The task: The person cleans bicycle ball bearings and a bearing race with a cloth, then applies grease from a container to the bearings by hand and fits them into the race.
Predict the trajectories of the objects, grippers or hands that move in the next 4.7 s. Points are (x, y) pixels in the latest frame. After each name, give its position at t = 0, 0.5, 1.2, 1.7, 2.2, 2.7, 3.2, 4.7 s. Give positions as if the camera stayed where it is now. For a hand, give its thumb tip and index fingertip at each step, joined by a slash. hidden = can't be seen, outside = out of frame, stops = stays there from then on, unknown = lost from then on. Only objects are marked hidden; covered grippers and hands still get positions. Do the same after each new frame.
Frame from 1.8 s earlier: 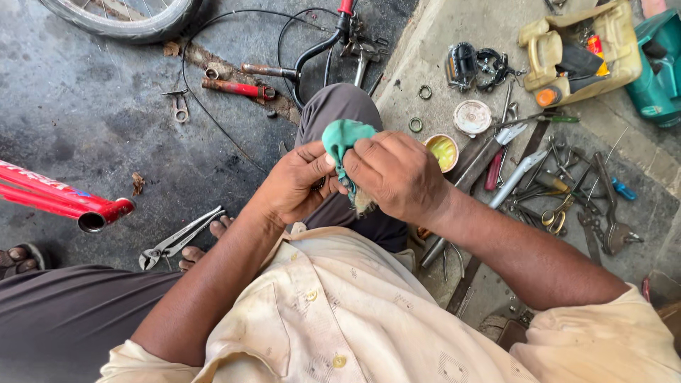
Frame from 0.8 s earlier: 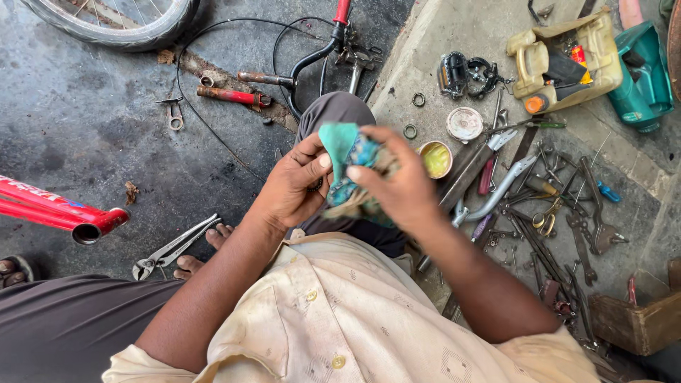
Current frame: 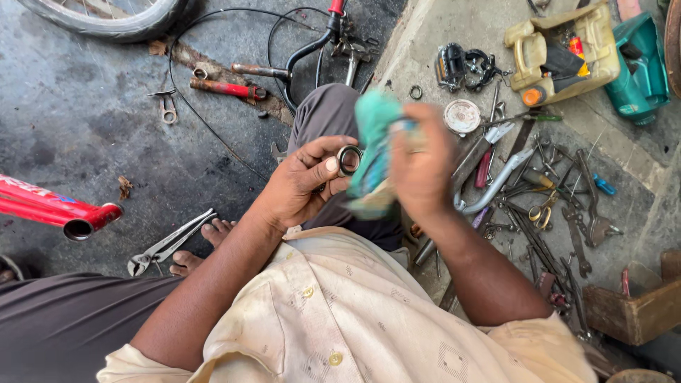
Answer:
teal patterned cloth rag: (375, 151) (367, 192) (362, 192) (358, 177) (355, 190) (429, 243) (438, 291) (438, 291)
steel bearing race ring: (349, 160) (351, 166) (354, 163) (352, 163) (351, 163) (340, 149) (338, 141) (344, 151)
left hand: (332, 161)/(348, 144) (337, 159)/(354, 150) (352, 174)/(355, 153) (330, 154)/(349, 150) (339, 164)/(349, 148) (321, 150)/(341, 131) (318, 143)/(337, 121) (321, 153)/(345, 133)
right hand: (393, 133)/(396, 119) (369, 177)/(360, 170) (362, 159)/(356, 161) (361, 169)/(353, 152) (354, 159)/(364, 153) (444, 245)/(451, 238) (443, 188)/(446, 158) (442, 176)/(370, 147)

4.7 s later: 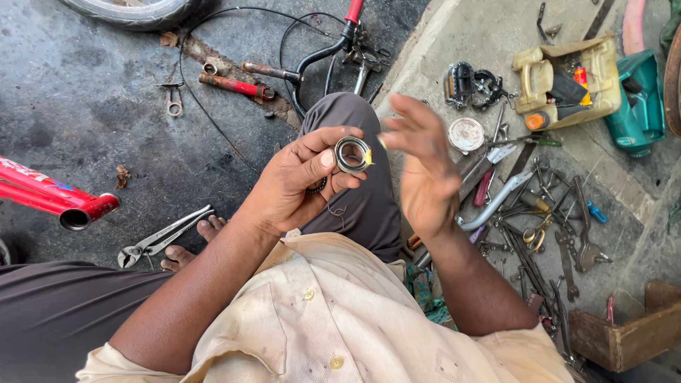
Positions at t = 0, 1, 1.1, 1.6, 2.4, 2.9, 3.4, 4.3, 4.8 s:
steel bearing race ring: (352, 154) (358, 157) (354, 153) (352, 157) (353, 146) (350, 137) (349, 134) (357, 143) (351, 147)
left hand: (329, 154)/(354, 135) (335, 149)/(354, 154) (329, 144)/(349, 152) (327, 143)/(346, 156) (330, 150)/(340, 150) (333, 148)/(335, 143) (333, 149)/(333, 146) (331, 140)/(350, 144) (322, 134)/(342, 145)
right hand: (453, 186)/(379, 151) (371, 186)/(380, 114) (386, 186)/(385, 114) (462, 158)/(379, 150) (455, 167)/(370, 140) (398, 205)/(371, 131) (415, 178)/(384, 128) (358, 162)/(395, 81) (410, 186)/(383, 142)

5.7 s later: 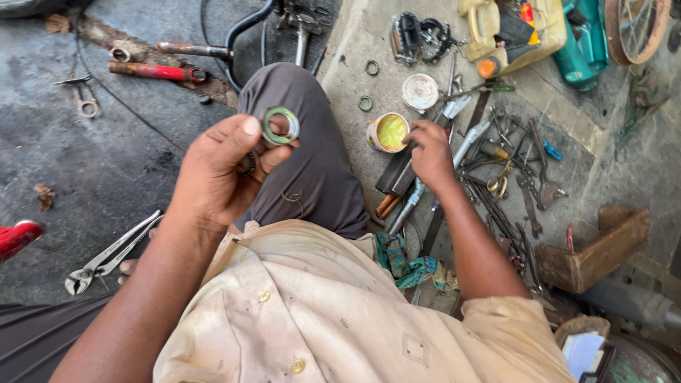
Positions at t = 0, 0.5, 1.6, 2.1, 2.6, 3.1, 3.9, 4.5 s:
steel bearing race ring: (280, 126) (312, 140) (314, 135) (299, 122) (298, 124) (336, 117) (396, 105) (396, 105)
caged ball bearing rings: (247, 164) (262, 180) (257, 182) (250, 177) (253, 174) (255, 172) (238, 161) (232, 149)
left hand: (252, 122)/(273, 129) (267, 133)/(293, 143) (268, 141)/(287, 144) (264, 138)/(269, 137) (265, 138)/(273, 136) (244, 121)/(290, 135) (136, 104)/(259, 79) (160, 101)/(257, 80)
right hand: (418, 145)/(404, 135) (382, 168)/(317, 139) (375, 196)/(313, 139) (339, 216)/(292, 143) (327, 187)/(307, 126) (355, 117)/(374, 64) (289, 152)/(283, 115) (236, 162)/(193, 116)

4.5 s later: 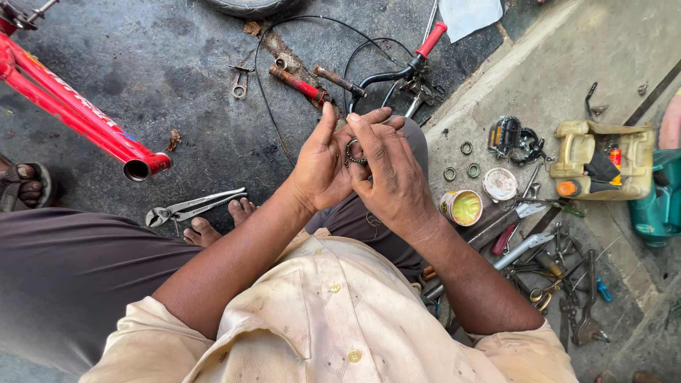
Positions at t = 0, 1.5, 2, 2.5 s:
caged ball bearing rings: (356, 152) (349, 144) (355, 132) (359, 137)
left hand: (321, 100)/(391, 110) (325, 87)/(390, 89) (341, 99)/(388, 88) (354, 108)/(397, 98)
right hand: (354, 163)/(357, 116) (341, 152)/(346, 115) (366, 145)/(368, 105) (367, 148)/(356, 128)

